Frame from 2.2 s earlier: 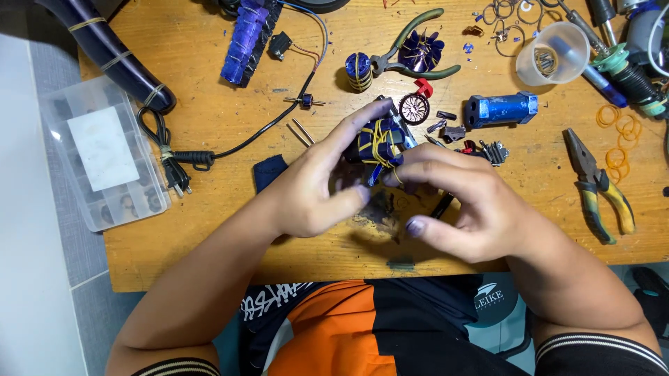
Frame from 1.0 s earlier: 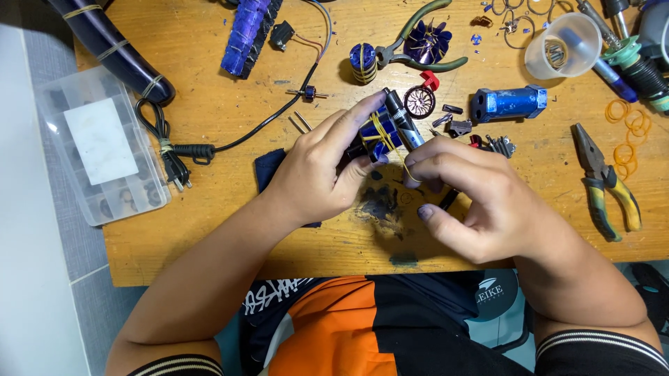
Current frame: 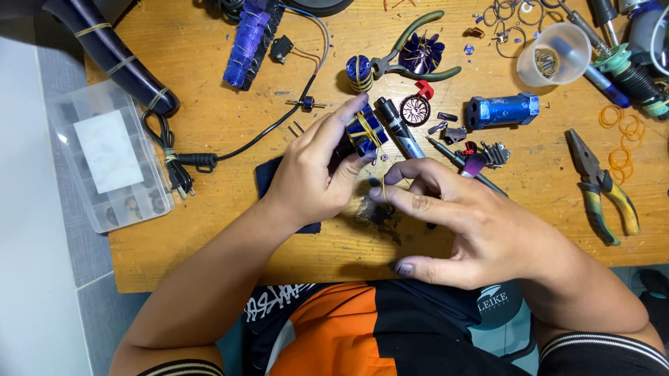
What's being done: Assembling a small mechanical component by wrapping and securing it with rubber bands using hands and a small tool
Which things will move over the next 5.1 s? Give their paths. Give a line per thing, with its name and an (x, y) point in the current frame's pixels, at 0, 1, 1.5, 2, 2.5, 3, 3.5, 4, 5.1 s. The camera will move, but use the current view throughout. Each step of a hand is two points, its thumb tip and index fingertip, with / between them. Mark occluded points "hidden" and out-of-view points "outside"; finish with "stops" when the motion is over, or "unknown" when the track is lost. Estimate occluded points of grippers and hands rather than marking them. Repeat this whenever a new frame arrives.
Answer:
blue and black motor assembly bound with rubber bands: (362, 136) (377, 161) (379, 168) (389, 190) (385, 193) (371, 169) (366, 155) (358, 148) (382, 175)
yellow rubber band: (383, 185) (409, 179) (417, 159) (411, 183) (403, 185) (398, 181) (384, 172) (380, 172) (397, 171)
left hand: (361, 151)/(361, 96) (390, 187)/(383, 138) (389, 189)/(391, 148) (394, 213)/(401, 173) (377, 215)/(397, 174) (347, 162)/(383, 162) (344, 138)/(366, 165) (341, 130)/(360, 163) (366, 182)/(398, 160)
right hand: (399, 269)/(378, 193) (447, 244)/(390, 166) (489, 184)/(405, 165) (424, 172)/(416, 166) (409, 179)/(409, 178) (405, 195)/(407, 187) (396, 198)/(393, 186) (387, 219)/(386, 190) (409, 173)/(403, 172)

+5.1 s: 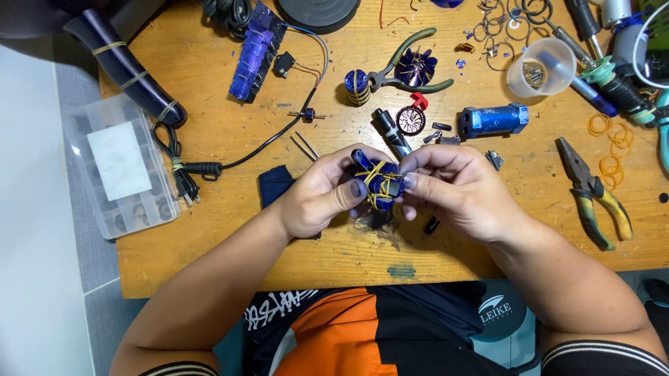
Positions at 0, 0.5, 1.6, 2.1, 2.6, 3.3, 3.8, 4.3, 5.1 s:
blue and black motor assembly bound with rubber bands: (379, 182) (378, 162) (392, 159) (384, 154) (379, 145) (377, 143) (390, 159) (394, 156) (384, 158)
yellow rubber band: (394, 179) (392, 160) hidden hidden hidden hidden hidden hidden hidden
left hand: (364, 188)/(395, 167) (362, 179)/(380, 148) (373, 182)/(387, 131) (374, 174)/(384, 126) (372, 166)/(371, 123) (371, 174)/(363, 125) (381, 190)/(379, 128) (385, 189)/(378, 125) (381, 178)/(380, 135)
right hand: (406, 180)/(400, 180) (412, 173)/(404, 153) (391, 183)/(412, 138) (399, 185)/(398, 158) (370, 193)/(383, 145) (379, 220)/(376, 147) (407, 174)/(419, 119) (403, 168)/(430, 133) (410, 155)/(410, 136)

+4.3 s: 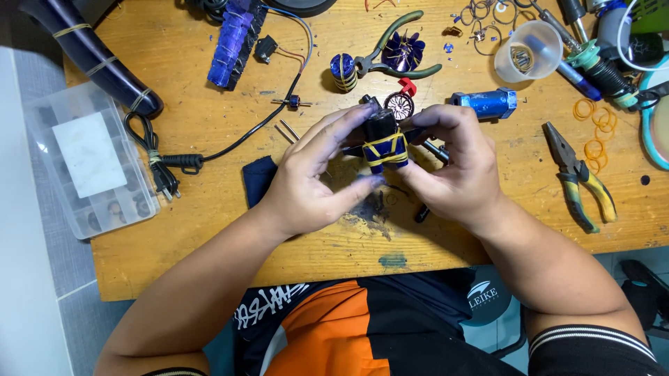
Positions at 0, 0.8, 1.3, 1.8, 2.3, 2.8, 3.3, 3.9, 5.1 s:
blue and black motor assembly bound with rubber bands: (384, 143) (374, 145) (381, 156) (388, 169) (388, 167) (385, 156) (362, 136) (364, 158) (376, 153)
left hand: (376, 178)/(367, 110) (371, 166)/(369, 121) (366, 175)/(376, 134) (378, 187)/(383, 146) (380, 184)/(385, 143) (381, 179)/(381, 134) (358, 156)/(360, 130) (351, 169)/(378, 146) (372, 176)/(378, 127)
right hand: (393, 156)/(420, 119) (400, 142)/(400, 122) (627, 149)/(632, 123) (605, 145)/(623, 130) (617, 134)/(619, 119) (563, 121)/(581, 113) (432, 114)/(430, 117) (415, 175)/(421, 188) (395, 171)/(400, 130)

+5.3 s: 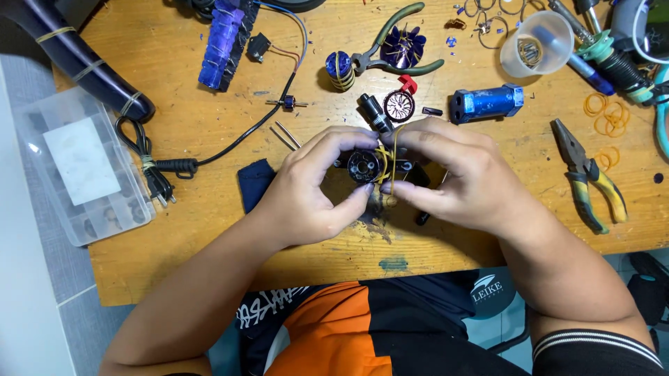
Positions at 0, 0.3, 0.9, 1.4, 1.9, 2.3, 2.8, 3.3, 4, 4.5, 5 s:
blue and black motor assembly bound with rubber bands: (368, 165) (369, 173) (365, 162) (343, 136) (345, 140) (343, 143) (337, 132) (346, 142) (368, 162) (372, 161) (359, 173)
yellow rubber band: (394, 162) (385, 174) (388, 172) (399, 164) (404, 155) (400, 165) (394, 155) (397, 153) (392, 169) (396, 170) (381, 173)
left hand: (367, 186)/(373, 145) (367, 189)/(388, 146) (370, 181)/(371, 141) (348, 154)/(344, 109) (341, 160)/(338, 111) (336, 163)/(333, 113) (337, 153)/(331, 106) (348, 163)/(341, 115) (363, 179)/(365, 138) (365, 179)/(362, 138) (364, 197)/(374, 151)
right hand: (384, 182)/(388, 144) (384, 188)/(386, 149) (400, 178)/(406, 164) (416, 193)/(439, 198) (449, 171)/(464, 204) (427, 172)/(437, 209) (419, 179)/(434, 202) (426, 169)/(445, 203) (392, 186)/(416, 212) (383, 186)/(407, 195) (381, 192)/(397, 190)

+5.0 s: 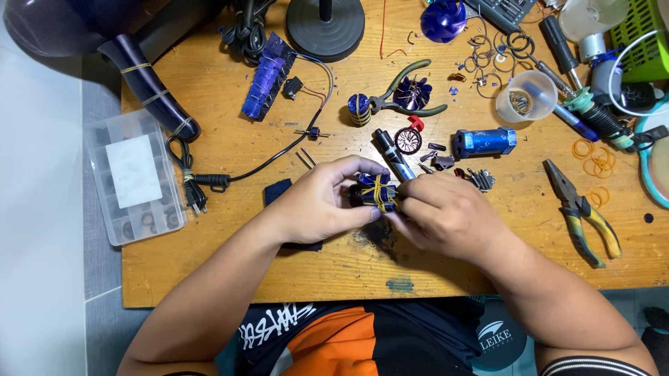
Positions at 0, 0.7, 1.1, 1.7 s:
blue and black motor assembly bound with rubber bands: (373, 193) (374, 184) (367, 181) (382, 206)
yellow rubber band: (392, 195) (405, 196) (401, 202) (403, 213)
left hand: (377, 215)/(387, 176) (381, 201)/(392, 167) (367, 203)/(382, 168) (384, 232)/(397, 182)
right hand: (392, 212)/(406, 212) (415, 209)/(424, 222) (411, 213)/(423, 229) (398, 220)/(417, 232)

